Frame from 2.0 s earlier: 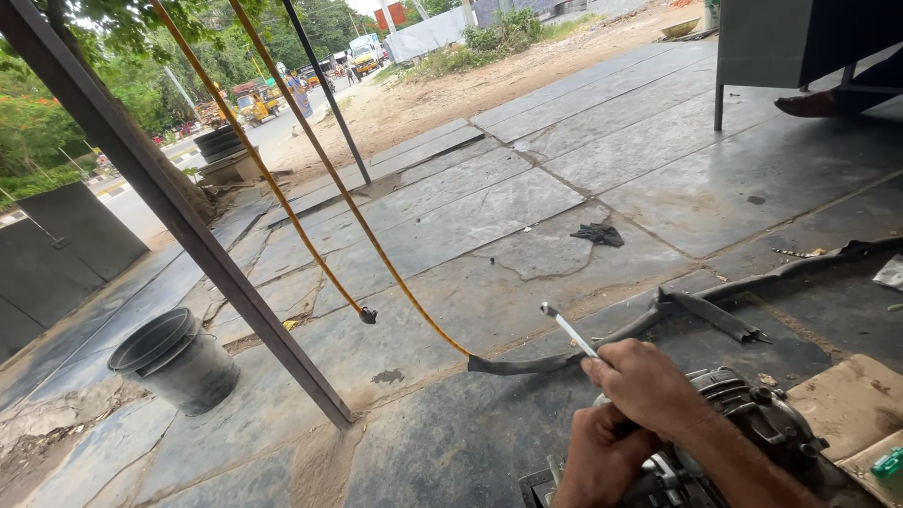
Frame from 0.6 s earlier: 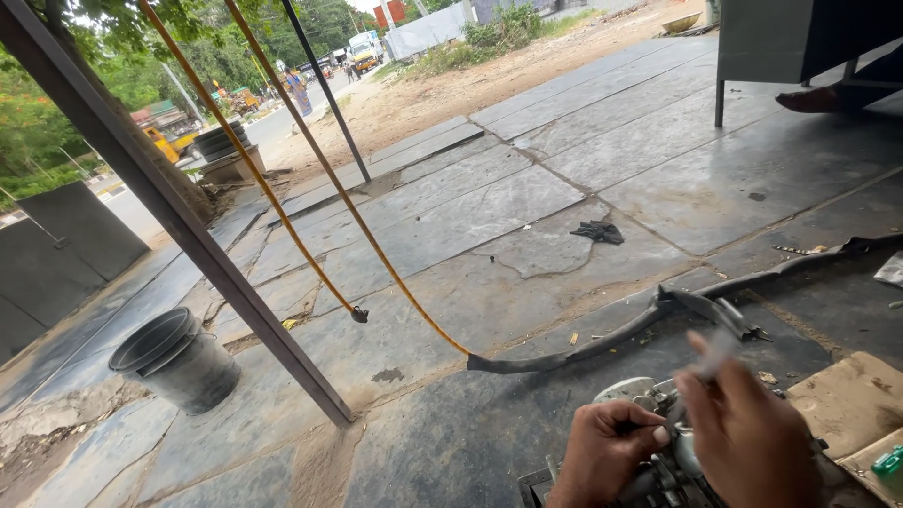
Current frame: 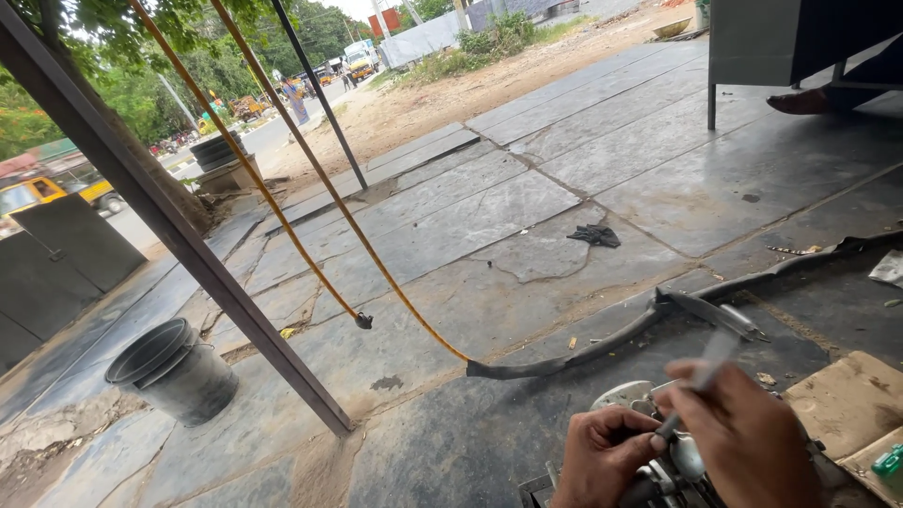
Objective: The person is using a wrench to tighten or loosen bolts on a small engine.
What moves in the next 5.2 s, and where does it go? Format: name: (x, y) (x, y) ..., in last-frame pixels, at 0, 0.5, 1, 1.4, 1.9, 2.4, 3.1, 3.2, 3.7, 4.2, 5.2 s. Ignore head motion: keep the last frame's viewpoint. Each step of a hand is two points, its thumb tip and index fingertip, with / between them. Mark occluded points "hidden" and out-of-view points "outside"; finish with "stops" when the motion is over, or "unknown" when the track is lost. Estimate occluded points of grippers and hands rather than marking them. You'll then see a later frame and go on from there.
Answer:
silver ring wrench: (701, 378) (695, 492) (689, 390) (595, 372) (780, 460) outside (602, 362) (614, 358) (727, 496) (771, 445) (674, 359)
left hand: (665, 440)/(662, 435) (664, 442)/(663, 434) (667, 440)/(667, 438) (658, 436)/(660, 436) (669, 444)/(670, 435) (672, 447)/(675, 437) (667, 441)/(665, 441) (667, 444)/(665, 444) (674, 453)/(676, 441) (675, 447)/(675, 441) (686, 453)/(680, 460)
right hand: (676, 392)/(674, 382) outside/(717, 484) (672, 391)/(685, 365) (598, 390)/(602, 370) (727, 440)/(718, 431) (747, 477)/(746, 469) (602, 380)/(602, 339) (608, 375)/(608, 346) outside/(733, 481) (720, 435)/(728, 413) (677, 382)/(672, 358)

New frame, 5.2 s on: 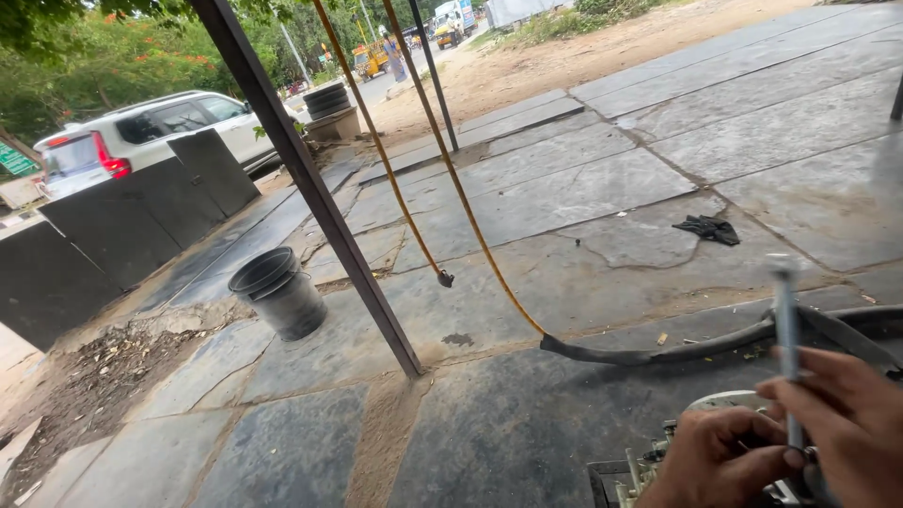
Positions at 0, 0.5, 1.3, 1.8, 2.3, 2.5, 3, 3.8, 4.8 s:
silver ring wrench: (790, 363) (758, 365) (707, 370) (782, 367) outside outside (704, 369) outside outside
left hand: (788, 456)/(779, 463) (792, 464)/(796, 454) (767, 448)/(768, 450) (759, 443)/(758, 439) (765, 457)/(769, 444) (768, 454)/(770, 447) (765, 448)/(761, 463) (760, 452)/(760, 449) (786, 454)/(785, 453)

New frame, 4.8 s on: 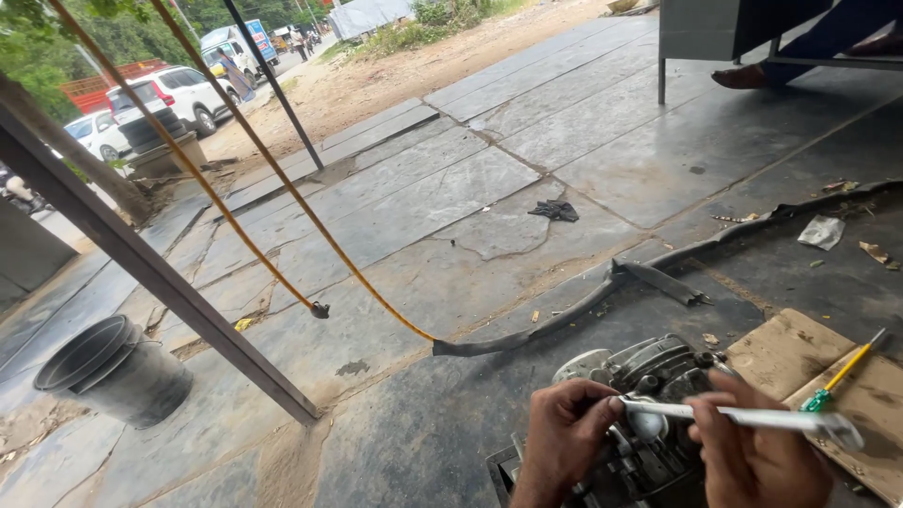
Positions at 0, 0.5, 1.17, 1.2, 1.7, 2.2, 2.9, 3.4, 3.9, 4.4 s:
silver ring wrench: (731, 415) (554, 344) (700, 357) (715, 363) (725, 435) (666, 387) (587, 324) (723, 312) (817, 434) (775, 406)
left hand: (621, 401)/(621, 400) (613, 401)/(613, 409) (611, 399)/(614, 388) (610, 398)/(614, 387) (617, 397)/(617, 388) (613, 383)/(607, 377) (628, 411)/(619, 390) (628, 403)/(626, 388) (625, 392)/(618, 391) (607, 383)/(614, 378)
right hand: (710, 411)/(721, 382) (558, 354)/(555, 303) (670, 362)/(661, 352) (680, 363)/(670, 353) (691, 419)/(693, 411) unknown

